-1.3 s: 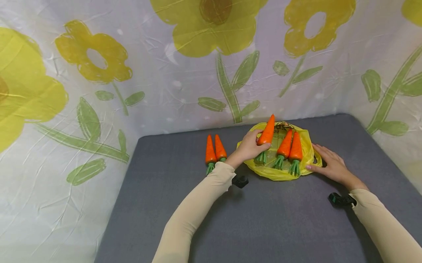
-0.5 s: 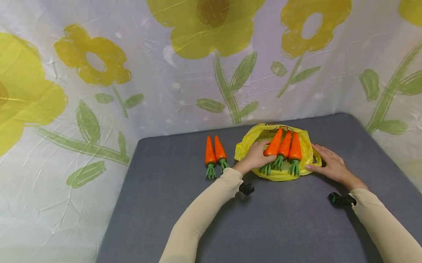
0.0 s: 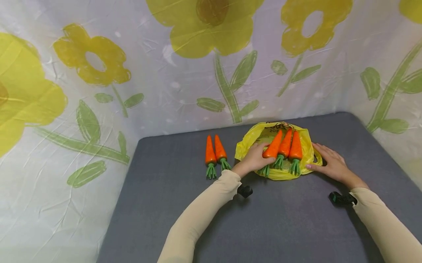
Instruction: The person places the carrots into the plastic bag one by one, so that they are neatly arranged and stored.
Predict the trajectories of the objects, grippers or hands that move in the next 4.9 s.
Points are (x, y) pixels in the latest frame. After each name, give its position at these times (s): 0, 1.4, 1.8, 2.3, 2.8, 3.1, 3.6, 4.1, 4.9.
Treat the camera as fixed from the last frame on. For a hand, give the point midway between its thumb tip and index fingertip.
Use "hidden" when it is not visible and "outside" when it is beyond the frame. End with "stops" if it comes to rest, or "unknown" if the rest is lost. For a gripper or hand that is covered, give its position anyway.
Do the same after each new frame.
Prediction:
left hand: (268, 150) (270, 146) (270, 146) (270, 145) (270, 144) (271, 142) (274, 140) (282, 145) (238, 152)

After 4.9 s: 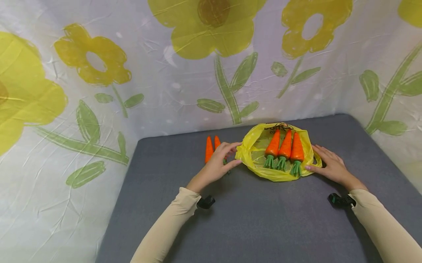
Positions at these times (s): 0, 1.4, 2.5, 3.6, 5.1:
orange toy carrot: (209, 151) (210, 154) (205, 153) (206, 148) (243, 142)
left hand: (238, 153) (207, 153) (203, 152) (204, 147) (241, 142)

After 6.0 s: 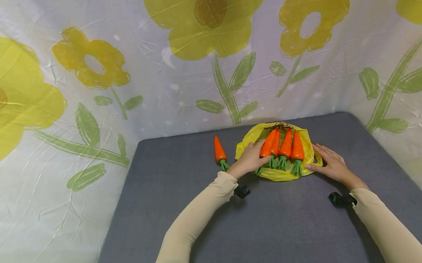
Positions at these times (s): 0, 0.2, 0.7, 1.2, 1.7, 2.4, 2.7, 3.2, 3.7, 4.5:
left hand: (264, 147) (264, 146) (262, 143) (260, 143) (261, 145) (261, 144) (260, 144) (259, 144) (254, 140) (215, 146)

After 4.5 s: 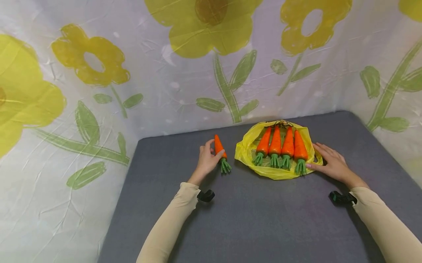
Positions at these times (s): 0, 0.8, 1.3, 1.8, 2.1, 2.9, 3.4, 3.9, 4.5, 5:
orange toy carrot: (220, 150) (220, 151) (220, 150) (221, 149) (221, 149) (228, 141) (238, 136) (254, 136) (268, 143) (266, 142)
left hand: (215, 145) (216, 149) (217, 149) (219, 148) (219, 148) (226, 139) (236, 135) (252, 135) (266, 142) (263, 141)

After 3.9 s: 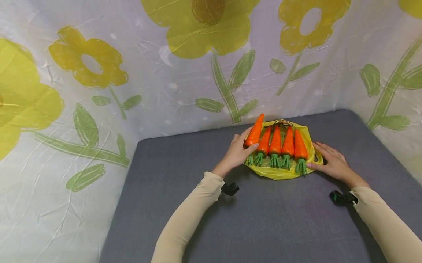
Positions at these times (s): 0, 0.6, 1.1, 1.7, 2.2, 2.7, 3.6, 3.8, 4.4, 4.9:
orange toy carrot: (254, 136) (268, 143) (265, 142) (262, 140) (258, 139) stops
left hand: (251, 135) (265, 142) (263, 141) (258, 139) (255, 139) stops

